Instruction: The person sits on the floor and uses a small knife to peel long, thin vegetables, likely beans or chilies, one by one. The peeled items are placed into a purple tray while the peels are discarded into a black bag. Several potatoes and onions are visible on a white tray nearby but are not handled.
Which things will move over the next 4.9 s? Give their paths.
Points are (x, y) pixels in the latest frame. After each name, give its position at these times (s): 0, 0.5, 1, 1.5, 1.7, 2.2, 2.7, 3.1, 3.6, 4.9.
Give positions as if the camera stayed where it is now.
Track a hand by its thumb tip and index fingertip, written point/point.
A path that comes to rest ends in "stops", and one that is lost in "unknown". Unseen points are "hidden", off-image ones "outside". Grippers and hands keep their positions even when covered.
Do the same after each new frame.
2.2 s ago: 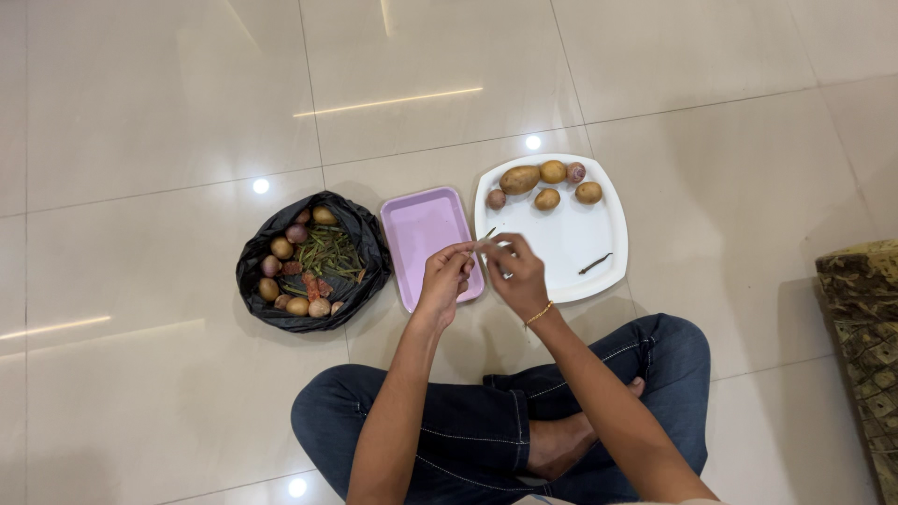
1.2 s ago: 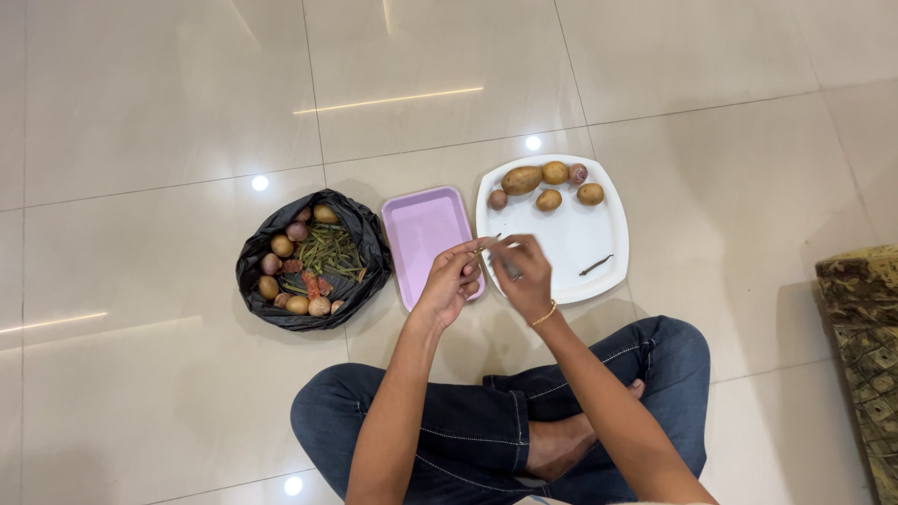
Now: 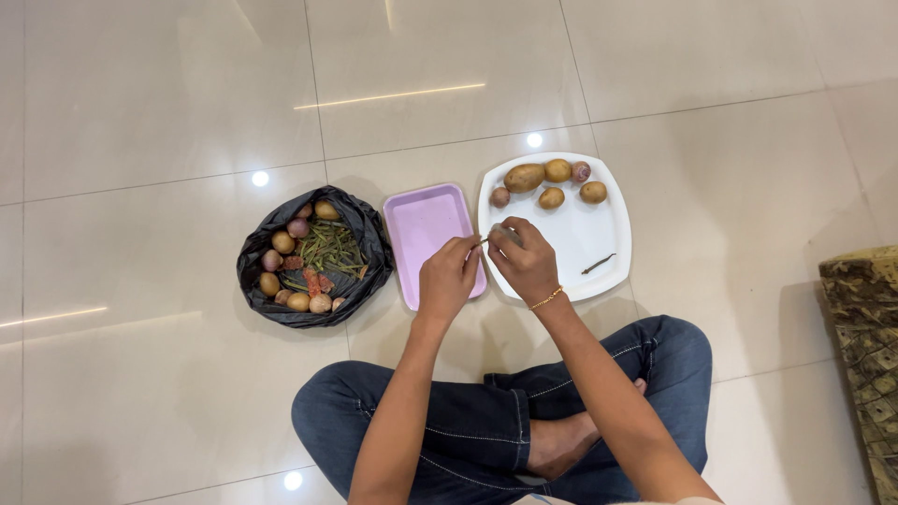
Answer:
small grey scrubbing pad: (505, 236) (486, 250) (489, 250) (490, 251) (490, 250) (505, 242) (499, 243) (507, 240) (499, 234) (490, 249)
right hand: (494, 243)/(493, 232) (487, 262)/(477, 250) (489, 263)/(480, 249) (490, 259)/(485, 249) (492, 257)/(486, 244) (502, 247)/(500, 235) (498, 251)/(493, 236) (503, 247)/(503, 235) (494, 239)/(492, 228) (492, 254)/(487, 242)

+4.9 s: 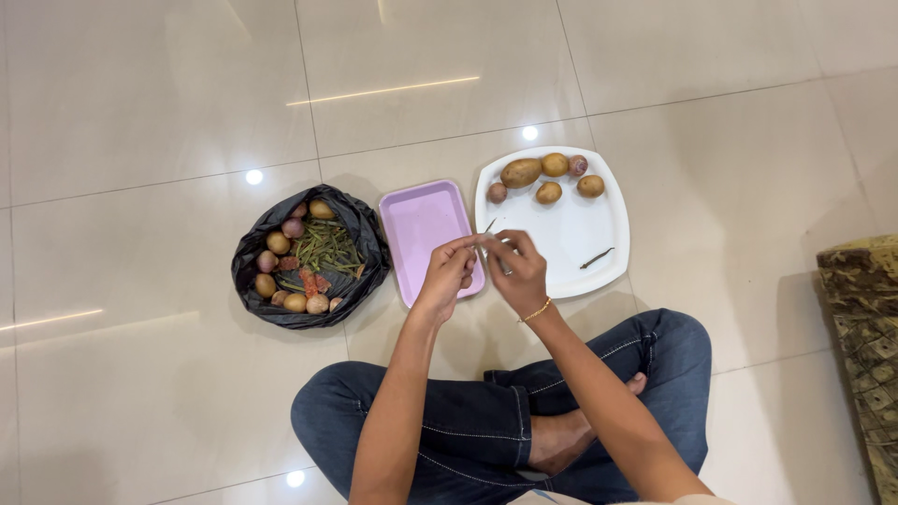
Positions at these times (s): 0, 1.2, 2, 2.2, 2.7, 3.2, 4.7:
small grey scrubbing pad: (488, 245) (533, 259) (507, 263) (492, 270) stops
thin green bean: (484, 234) (436, 275) stops
left hand: (470, 251)/(487, 238) (419, 276)/(422, 276) (311, 262)/(304, 254) (347, 252)/(330, 245) (344, 240)/(335, 240) (334, 227)/(332, 220) (331, 234)/(332, 235)
right hand: (491, 250)/(485, 238) (525, 256)/(521, 242) (515, 260)/(507, 246) (499, 267)/(491, 253) (490, 269)/(483, 254) stops

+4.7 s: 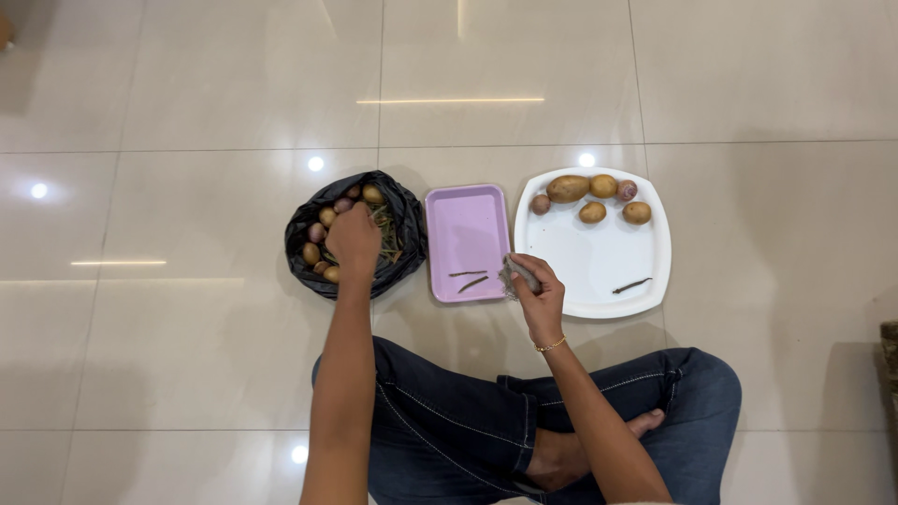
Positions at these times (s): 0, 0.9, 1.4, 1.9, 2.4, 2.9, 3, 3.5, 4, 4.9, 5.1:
small grey scrubbing pad: (515, 275) (505, 258) (516, 251) (521, 246) (516, 248) (521, 264) (524, 255) (515, 252) (529, 243) (527, 245) (513, 256)
thin green bean: (375, 213) (512, 245) (508, 250) (509, 253) (508, 253) (513, 253) (511, 247) (516, 242) (517, 251) (514, 249) (522, 246)
left hand: (367, 216)/(367, 217) (500, 255)/(513, 255) (499, 254)/(514, 253) (499, 255)/(512, 255) (499, 252)/(511, 257) (511, 259)/(509, 244) (504, 253)/(505, 244) (503, 255)/(512, 253) (504, 258)/(512, 255) (503, 256)/(517, 250) (506, 253)/(520, 251)
right hand: (513, 275)/(511, 257) (513, 269)/(504, 255) (520, 262)/(515, 249) (530, 254)/(523, 242) (526, 260)/(516, 251) (522, 253)/(519, 247) (527, 252)/(526, 242) (517, 255)/(515, 249) (536, 252)/(530, 237) (535, 257)/(528, 239) (519, 270)/(513, 260)

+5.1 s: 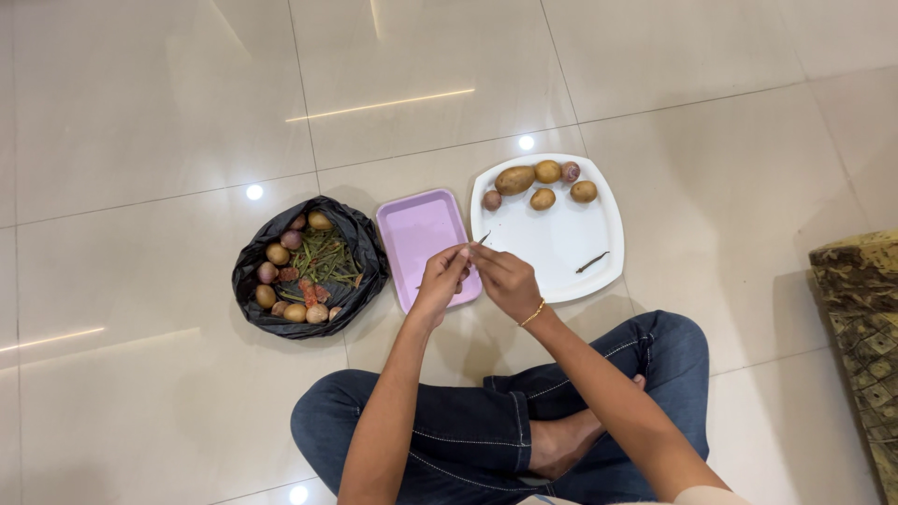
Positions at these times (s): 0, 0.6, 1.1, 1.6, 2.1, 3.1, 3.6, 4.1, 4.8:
small grey scrubbing pad: (473, 254) (475, 251) (477, 248) (490, 236) (468, 255) (477, 251) (482, 249) stops
right hand: (482, 267)/(473, 258) (485, 261)/(476, 250) (489, 256)/(477, 244) (499, 245)/(491, 231) (481, 265)/(472, 255) (488, 259)/(479, 248) (494, 254)/(482, 241) stops

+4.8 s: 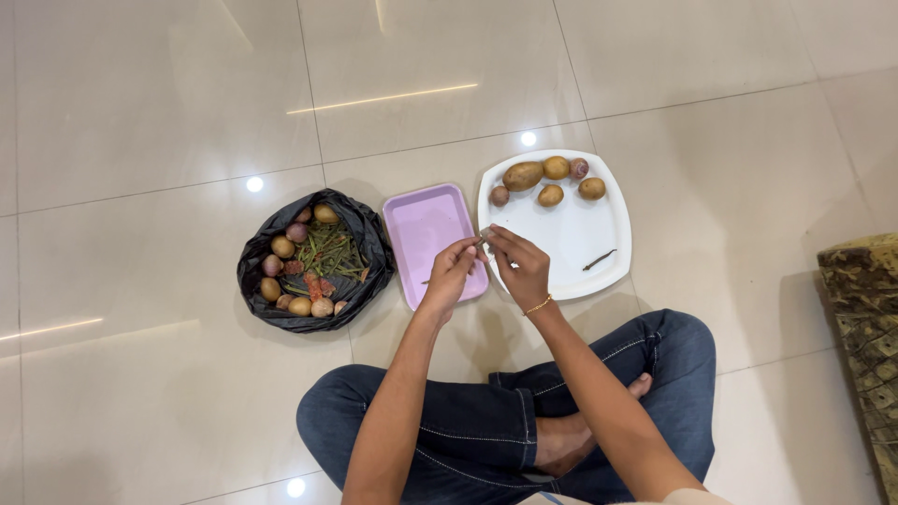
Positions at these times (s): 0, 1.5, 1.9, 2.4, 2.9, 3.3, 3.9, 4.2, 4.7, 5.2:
small grey scrubbing pad: (487, 237) (475, 258) (506, 257) (509, 254) (499, 239) (496, 228) (496, 222) (489, 225) stops
thin green bean: (478, 243) (461, 257) (503, 237) (495, 253) (487, 229) (481, 224) stops
left hand: (471, 247)/(482, 241) (453, 260)/(467, 262) (488, 245)/(505, 255) (483, 267)/(489, 258) (475, 241)/(484, 235) (471, 230)/(482, 231) stops
right hand: (497, 247)/(492, 234) (482, 270)/(478, 253) (510, 267)/(501, 255) (509, 259)/(505, 239) (501, 247)/(496, 227) (496, 235)/(490, 216) (497, 228)/(492, 212) (492, 234)/(485, 218) stops

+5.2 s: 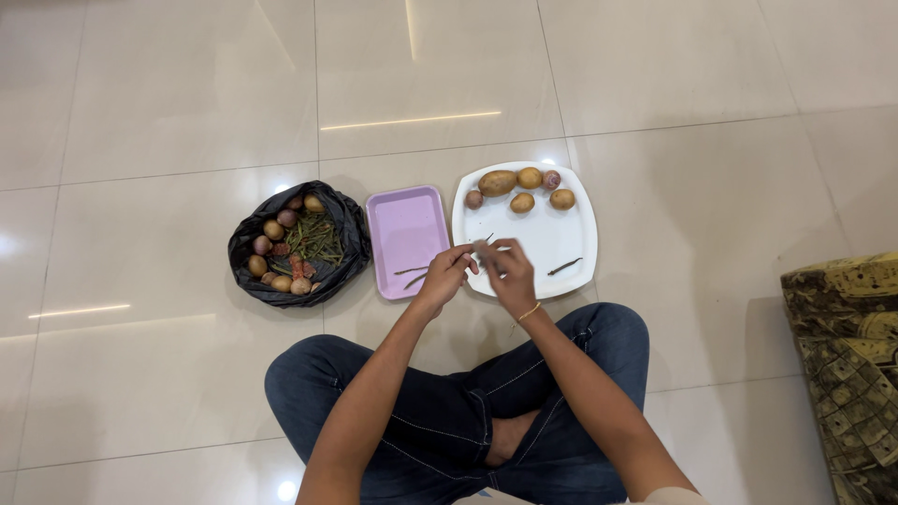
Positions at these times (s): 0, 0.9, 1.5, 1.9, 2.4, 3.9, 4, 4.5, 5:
right hand: (488, 259)/(481, 243) (482, 268)/(476, 254) (491, 256)/(487, 241) (497, 256)/(491, 240) (492, 263)/(483, 246) (497, 259)/(490, 243) (504, 252)/(499, 236) (487, 267)/(479, 256) (502, 251)/(497, 236)

